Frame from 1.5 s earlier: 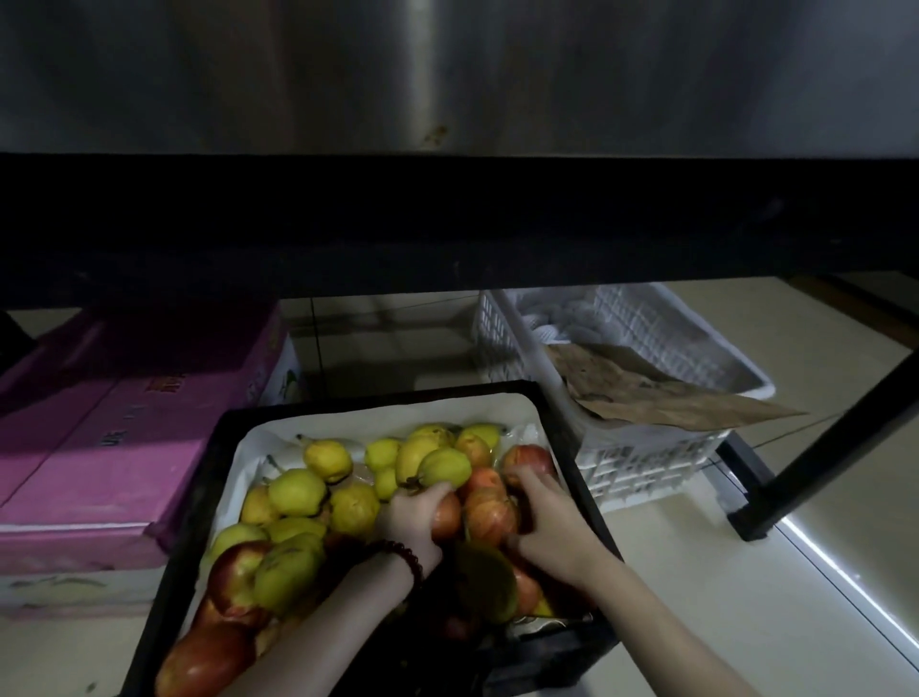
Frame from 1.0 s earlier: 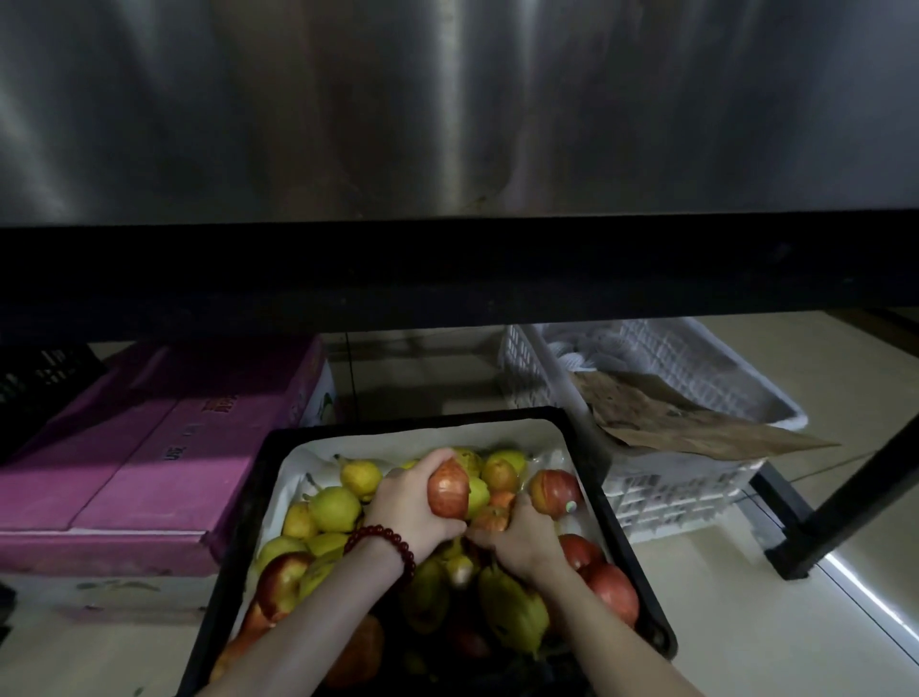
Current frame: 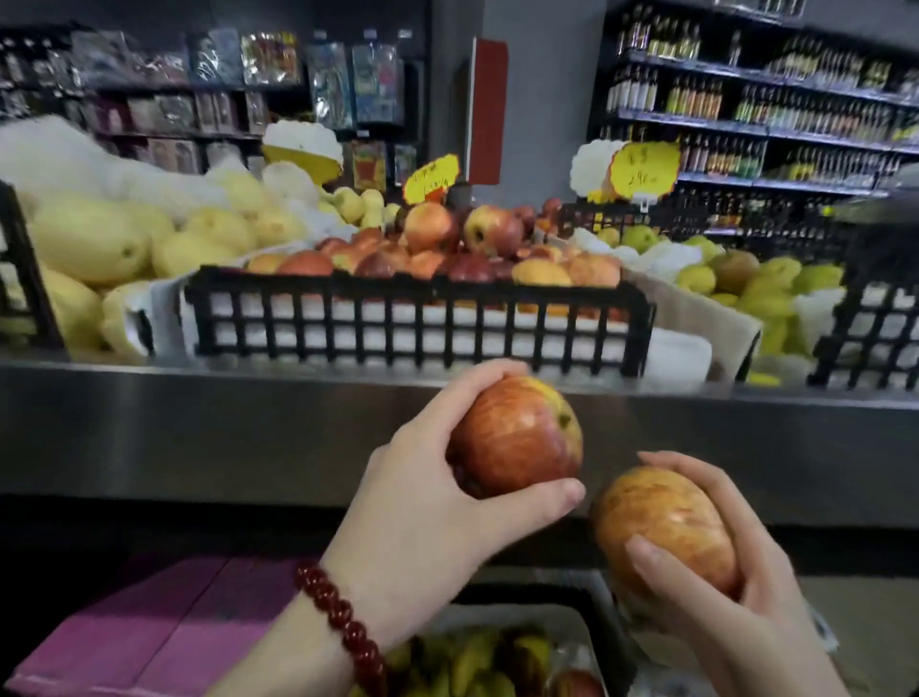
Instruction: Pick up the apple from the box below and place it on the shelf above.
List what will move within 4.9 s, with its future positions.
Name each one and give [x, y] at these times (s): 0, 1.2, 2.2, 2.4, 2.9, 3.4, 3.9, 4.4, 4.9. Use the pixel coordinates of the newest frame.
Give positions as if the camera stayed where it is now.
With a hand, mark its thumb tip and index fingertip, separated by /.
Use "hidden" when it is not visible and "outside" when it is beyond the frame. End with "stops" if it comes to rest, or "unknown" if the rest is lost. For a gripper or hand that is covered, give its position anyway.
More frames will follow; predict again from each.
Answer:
red apple with a yellow patch: [517, 435] [603, 217] [561, 230] stops
yellow-orange streaked apple: [663, 532] [620, 298] [628, 298] stops
bright red apple: outside outside outside outside outside outside outside [522, 663] [506, 656]
red and yellow striped apple: outside outside outside outside outside outside outside [573, 677] [576, 671]
left hand: [588, 518]/[540, 377] [634, 207]/[583, 196] [550, 124]/[546, 139] [574, 98]/[586, 116] [521, 599]/[532, 630] outside outside/[547, 689] [538, 688]/[522, 615] [538, 681]/[503, 617]
right hand: [655, 602]/[633, 454] [600, 290]/[632, 261] [601, 122]/[606, 135] [612, 106]/[606, 122] [591, 573]/[584, 583] outside outside outside/[561, 653] [545, 688]/[581, 650]

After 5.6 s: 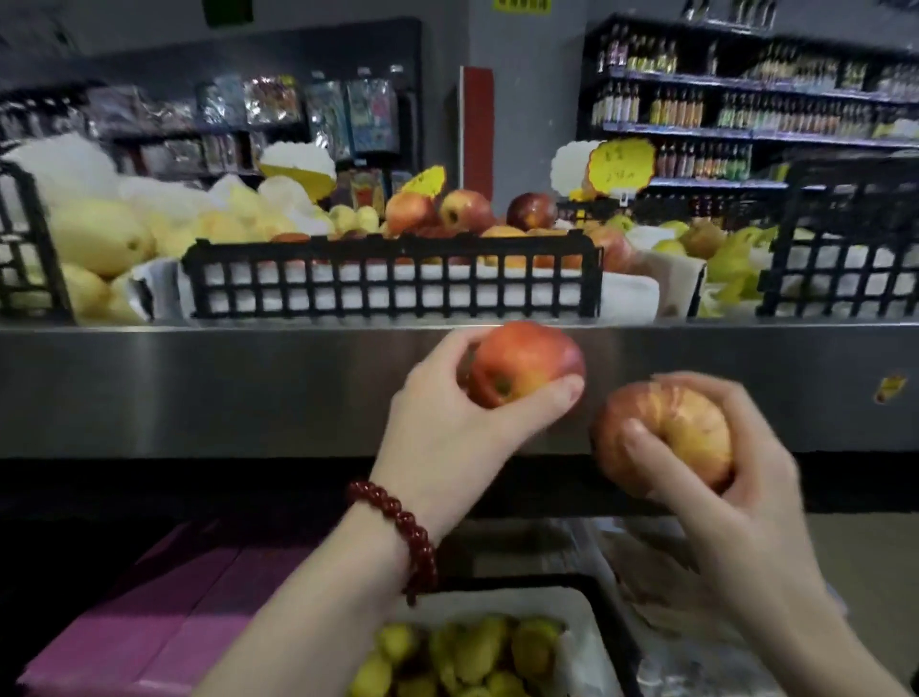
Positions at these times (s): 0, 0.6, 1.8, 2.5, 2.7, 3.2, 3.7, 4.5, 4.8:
bright red apple: [524, 366] [443, 105] [318, 215] [325, 217] stops
red and yellow striped apple: [663, 438] [577, 65] [350, 188] stops
dark red apple with a yellow top: outside outside outside outside outside outside outside outside [297, 672]
left hand: [586, 392]/[529, 339] [482, 110]/[443, 100] [334, 219]/[313, 218] [349, 127]/[354, 134] [366, 87]/[377, 89] [405, 408]/[435, 406] outside outside/[313, 679] outside/[289, 647]
right hand: [632, 446]/[645, 392] [538, 78]/[598, 76] [339, 196]/[357, 183] [374, 113]/[383, 116] [406, 81]/[407, 87] [436, 365]/[438, 376] outside outside outside

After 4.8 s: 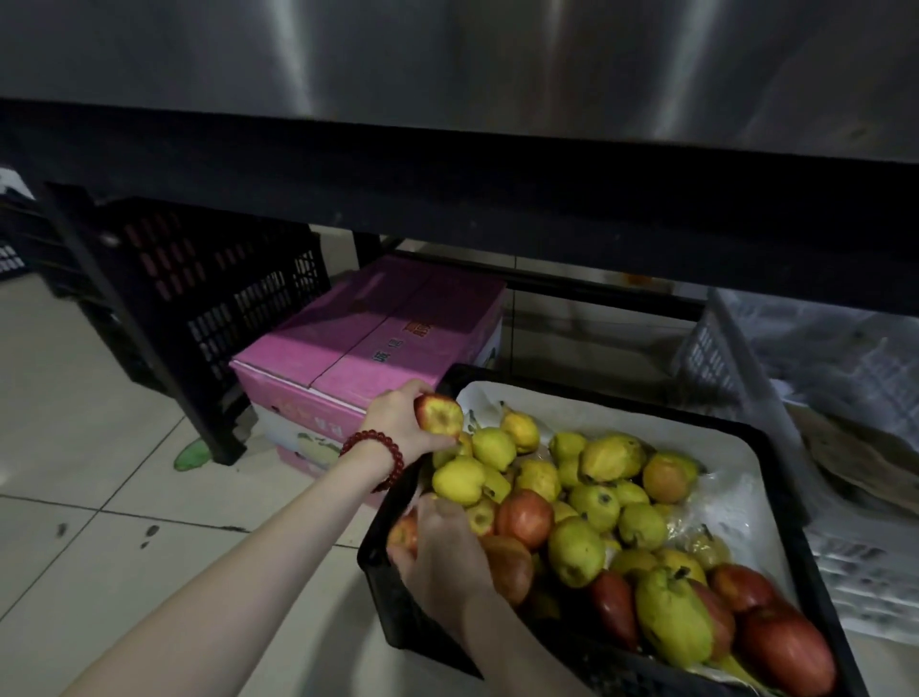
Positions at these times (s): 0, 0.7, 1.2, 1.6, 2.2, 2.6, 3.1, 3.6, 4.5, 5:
dark red apple with a yellow top: [438, 415] [470, 391] [763, 207] hidden outside outside outside hidden hidden hidden
orange-red apple: [406, 535] [525, 451] outside hidden outside outside outside outside stops
orange apple with a sticker: [505, 566] [505, 566] [505, 566] [505, 566] [505, 566] [505, 566] [505, 566] [505, 566] [505, 566] [485, 567]
left hand: [456, 440]/[431, 393] [501, 421]/[465, 366] [824, 275]/[692, 186] unknown
right hand: [387, 540]/[418, 494] [476, 463]/[518, 441] outside unknown

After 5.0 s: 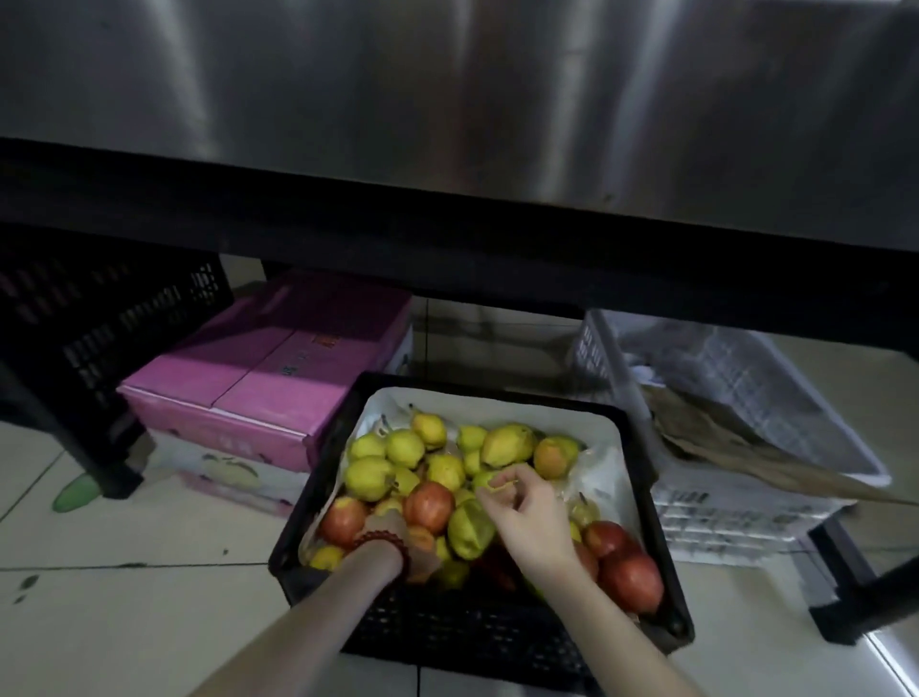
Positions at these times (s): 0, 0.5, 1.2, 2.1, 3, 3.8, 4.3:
orange apple with a sticker: [392, 548] [380, 557] [379, 443] outside outside outside outside
red streaked apple: [428, 506] [427, 498] [469, 426] outside outside outside outside
right hand: [476, 491]/[489, 493] [431, 500]/[433, 460] [434, 426]/[464, 399] outside outside outside outside

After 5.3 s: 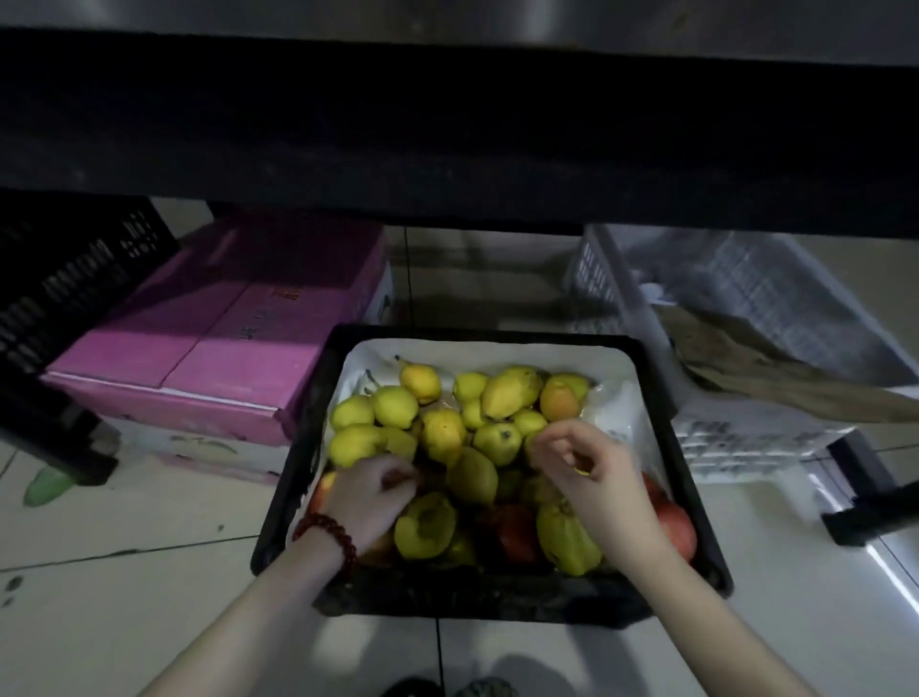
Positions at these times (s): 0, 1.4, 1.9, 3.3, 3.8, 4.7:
deep red apple: [514, 535] [544, 455] [585, 399] outside outside outside
large red apple: [673, 530] [647, 530] [798, 427] outside outside outside
left hand: [418, 480]/[429, 484] [576, 476]/[534, 421] [669, 429]/[562, 344] outside outside unknown
right hand: [534, 448]/[531, 456] [621, 542]/[635, 482] [714, 390]/[729, 350] outside outside unknown

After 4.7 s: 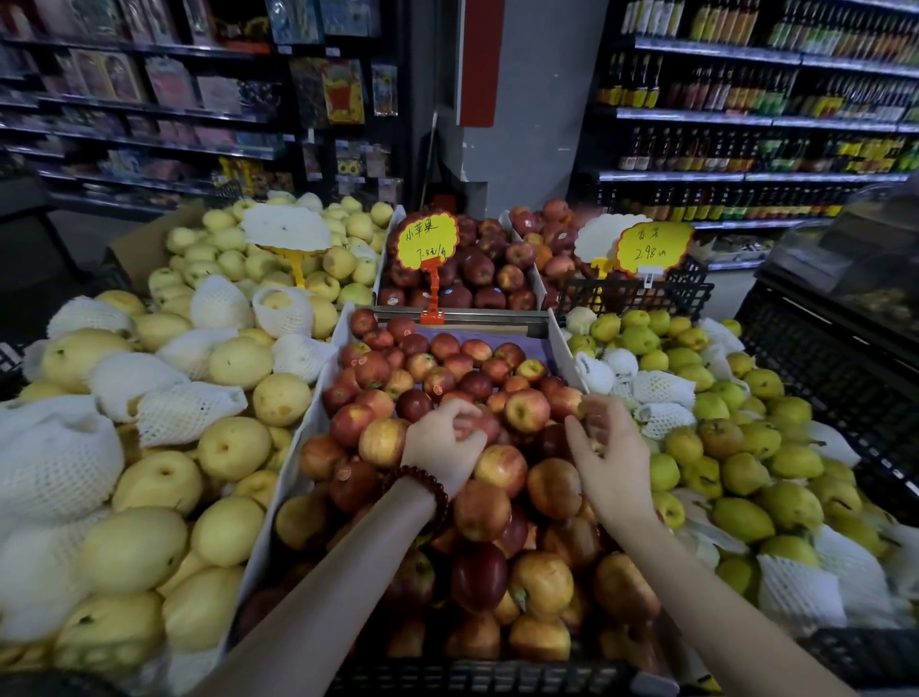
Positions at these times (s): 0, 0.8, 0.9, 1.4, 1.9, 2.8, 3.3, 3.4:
left hand: [479, 424]/[481, 412] outside outside outside outside outside outside outside
right hand: [569, 415]/[577, 400] outside outside outside outside outside outside outside

